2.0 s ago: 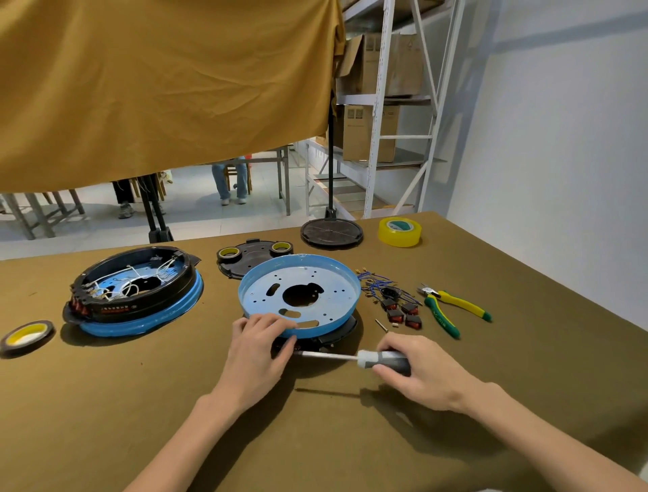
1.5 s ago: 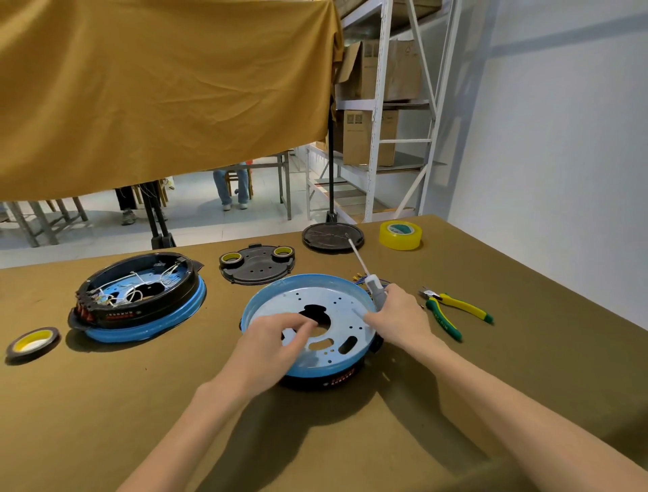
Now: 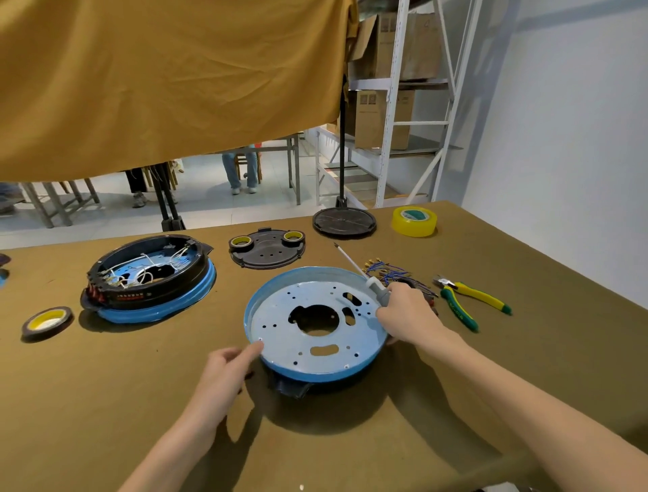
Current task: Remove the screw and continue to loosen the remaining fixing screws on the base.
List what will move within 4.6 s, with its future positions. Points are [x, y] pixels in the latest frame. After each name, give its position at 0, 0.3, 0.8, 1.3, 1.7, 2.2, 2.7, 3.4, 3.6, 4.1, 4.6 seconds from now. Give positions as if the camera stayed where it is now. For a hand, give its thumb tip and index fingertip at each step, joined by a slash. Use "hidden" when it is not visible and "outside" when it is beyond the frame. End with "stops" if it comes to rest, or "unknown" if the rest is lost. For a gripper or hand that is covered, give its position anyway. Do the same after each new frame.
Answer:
round blue and black appliance base: [318, 327] [326, 312] [320, 298] [329, 304] [328, 300] [349, 267] [341, 271] [310, 311] [330, 314] [336, 318] [338, 319]
screwdriver with grey and white handle: [375, 286] [340, 319] [338, 279] [331, 293] [305, 297] [394, 184] [372, 183] [285, 302] [313, 294] [333, 300] [331, 301]
left hand: [261, 338]/[246, 343] [269, 314]/[261, 312] [286, 320]/[302, 337] [282, 325]/[283, 331] [278, 301]/[281, 325] [299, 278]/[305, 251] [295, 265]/[305, 252] [258, 313]/[262, 337] [276, 305]/[280, 336] [273, 308]/[284, 339] [275, 310]/[285, 341]
right hand: [385, 310]/[385, 305] [337, 336]/[364, 336] [321, 325]/[336, 311] [322, 326]/[328, 328] [299, 327]/[304, 314] [362, 228]/[383, 213] [341, 232]/[357, 218] [266, 316]/[290, 318] [315, 301]/[323, 296] [339, 298]/[349, 287] [337, 298]/[346, 284]

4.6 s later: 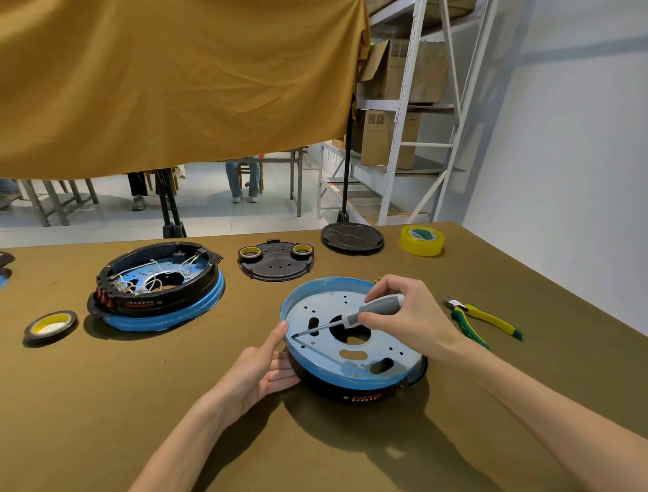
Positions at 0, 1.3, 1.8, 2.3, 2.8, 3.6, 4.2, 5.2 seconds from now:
round blue and black appliance base: [352, 337] [356, 341] [357, 341] [365, 346] stops
screwdriver with grey and white handle: [351, 320] [302, 287] [297, 289] [306, 297] [315, 296] stops
long metal screw: [294, 338] [298, 349] [298, 349] [308, 360] stops
left hand: [292, 325]/[297, 357] [290, 333]/[298, 371] [292, 332]/[298, 368] [300, 346]/[305, 382] [302, 347]/[308, 384] stops
right hand: [357, 316]/[367, 303] [286, 266]/[299, 258] [286, 275]/[280, 256] [299, 286]/[287, 262] [285, 278]/[306, 261] [281, 270]/[313, 262] [303, 294]/[297, 270] [297, 280]/[306, 268]

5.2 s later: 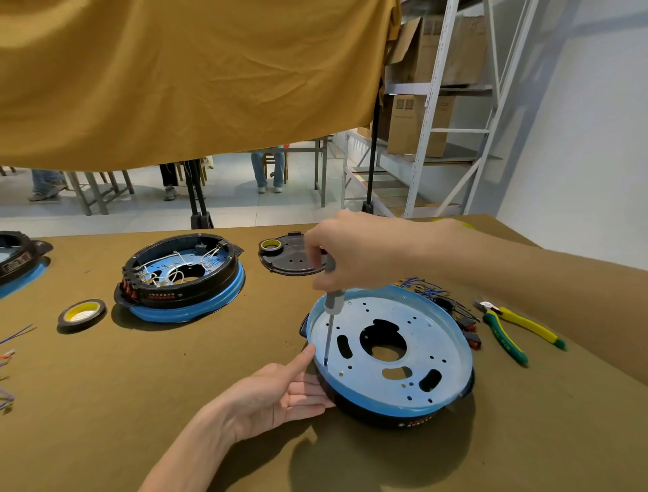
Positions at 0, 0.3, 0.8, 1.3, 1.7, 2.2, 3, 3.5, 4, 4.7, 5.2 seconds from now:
round blue and black appliance base: [389, 353] [389, 352] [390, 351] [388, 353] [389, 353] [389, 353] [389, 353] [388, 354] [386, 341] [378, 343] [325, 320]
screwdriver with grey and white handle: [334, 302] [334, 304] [321, 307] [334, 305] [330, 304] [326, 304] [325, 306] [337, 306] [327, 282] [374, 262] [425, 315]
long metal screw: [325, 365] [325, 366] [324, 365] [327, 364] [330, 363] [326, 364] [329, 369] [329, 369] [326, 348] [302, 358] [302, 358]
left hand: [320, 351]/[328, 387] [320, 350]/[327, 387] [319, 351]/[329, 388] [318, 351]/[326, 387] [319, 352]/[326, 387] [319, 352]/[326, 386] [319, 352]/[326, 387] [319, 350]/[326, 386] [311, 345]/[320, 374] [315, 335]/[312, 363] [272, 325]/[271, 354]
right hand: [314, 280]/[324, 267] [301, 276]/[332, 257] [319, 300]/[304, 280] [295, 283]/[339, 266] [296, 273]/[322, 257] [317, 296]/[302, 274] [301, 293]/[308, 270] [310, 281]/[327, 267] [319, 273]/[307, 249] [382, 246]/[392, 259] [420, 318]/[430, 317]

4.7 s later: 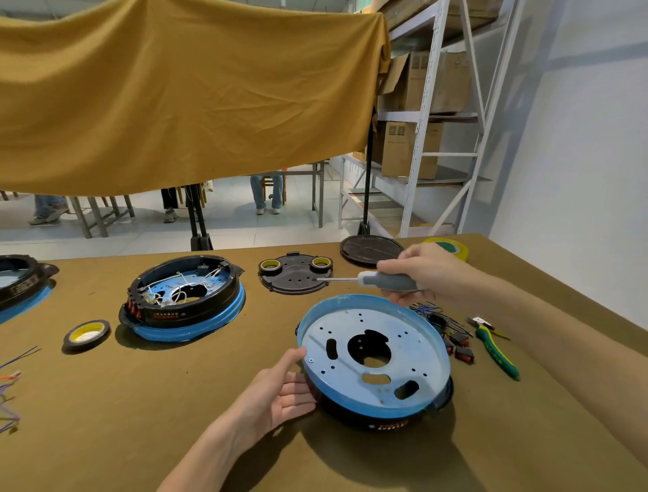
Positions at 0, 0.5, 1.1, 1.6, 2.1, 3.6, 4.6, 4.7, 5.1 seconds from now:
round blue and black appliance base: [374, 358] [323, 337] [334, 342] [339, 343] [344, 341] stops
screwdriver with grey and white handle: [367, 279] [415, 329] [418, 344] [421, 357] stops
long metal screw: [311, 360] [311, 360] [295, 360] [285, 360] [289, 356] [293, 360] [292, 362] [294, 334] [374, 319]
left hand: [313, 351]/[310, 379] [272, 341]/[271, 371] [295, 360]/[294, 385] [298, 364]/[298, 390] [302, 365]/[302, 390] [301, 362]/[304, 389] [302, 362]/[304, 391] [302, 361]/[304, 391] [300, 353]/[301, 383]
right hand: [374, 265]/[384, 277] [414, 333]/[423, 332] [370, 320]/[364, 319] [294, 358]/[286, 354] [295, 358]/[293, 355] [298, 352]/[295, 353] [303, 344]/[304, 348] [304, 327]/[303, 332] [376, 316]/[378, 319]

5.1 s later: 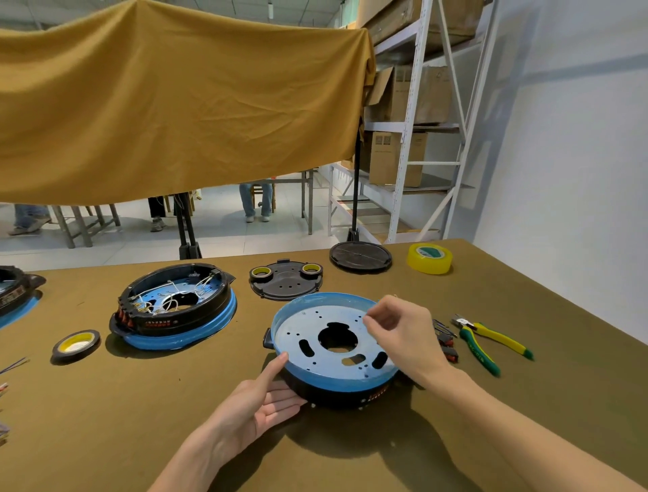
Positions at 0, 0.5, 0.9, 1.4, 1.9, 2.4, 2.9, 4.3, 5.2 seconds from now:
round blue and black appliance base: [336, 346] [341, 337] [342, 337] [342, 337] [340, 335] [333, 331] [329, 331] [324, 337] [327, 356]
screwdriver with grey and white handle: [409, 357] [409, 357] [409, 357] [409, 357] [409, 357] [409, 357] [409, 357] [401, 348] [362, 311]
long metal screw: [362, 320] [425, 336] [434, 357] [423, 354] stops
left hand: [293, 355]/[294, 386] [297, 360]/[299, 372] [292, 366]/[297, 368] [289, 382]/[296, 374] [291, 380]/[295, 369] [281, 372]/[287, 362] [296, 358]/[301, 344] [330, 381]/[323, 369] [292, 348]/[273, 318]
right hand: [365, 318]/[367, 321] [426, 339]/[425, 339] [440, 369]/[439, 366] [428, 361]/[422, 353] [363, 339]/[357, 336] [327, 378]/[319, 336] [304, 347]/[301, 346] [400, 362]/[414, 351] [373, 321]/[376, 329]

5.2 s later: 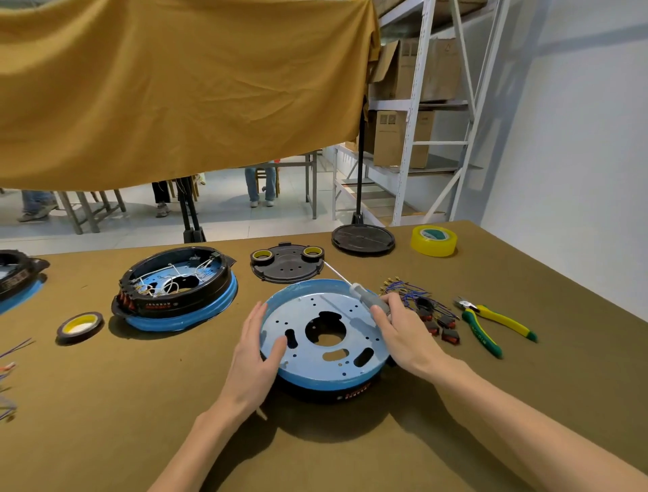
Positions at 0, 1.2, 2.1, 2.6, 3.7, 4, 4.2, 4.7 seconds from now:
round blue and black appliance base: [325, 338] [329, 328] [342, 321] [357, 290] [333, 329] [339, 338] [346, 332] [346, 331]
screwdriver with grey and white handle: [360, 293] [368, 276] [321, 319] [376, 223] [321, 308] [338, 311] [347, 310] [353, 298]
left hand: [290, 330]/[270, 301] [274, 329]/[273, 331] [299, 330]/[294, 350] [314, 318]/[313, 286] [286, 337]/[296, 380] [302, 354]/[298, 386] [302, 347]/[297, 372] [296, 345]/[300, 372]
right hand: [372, 303]/[375, 311] [376, 293]/[378, 280] [316, 362]/[327, 343] [355, 262]/[371, 246] [314, 359]/[326, 337] [334, 327]/[341, 319] [351, 320]/[347, 306] [352, 288]/[365, 270]

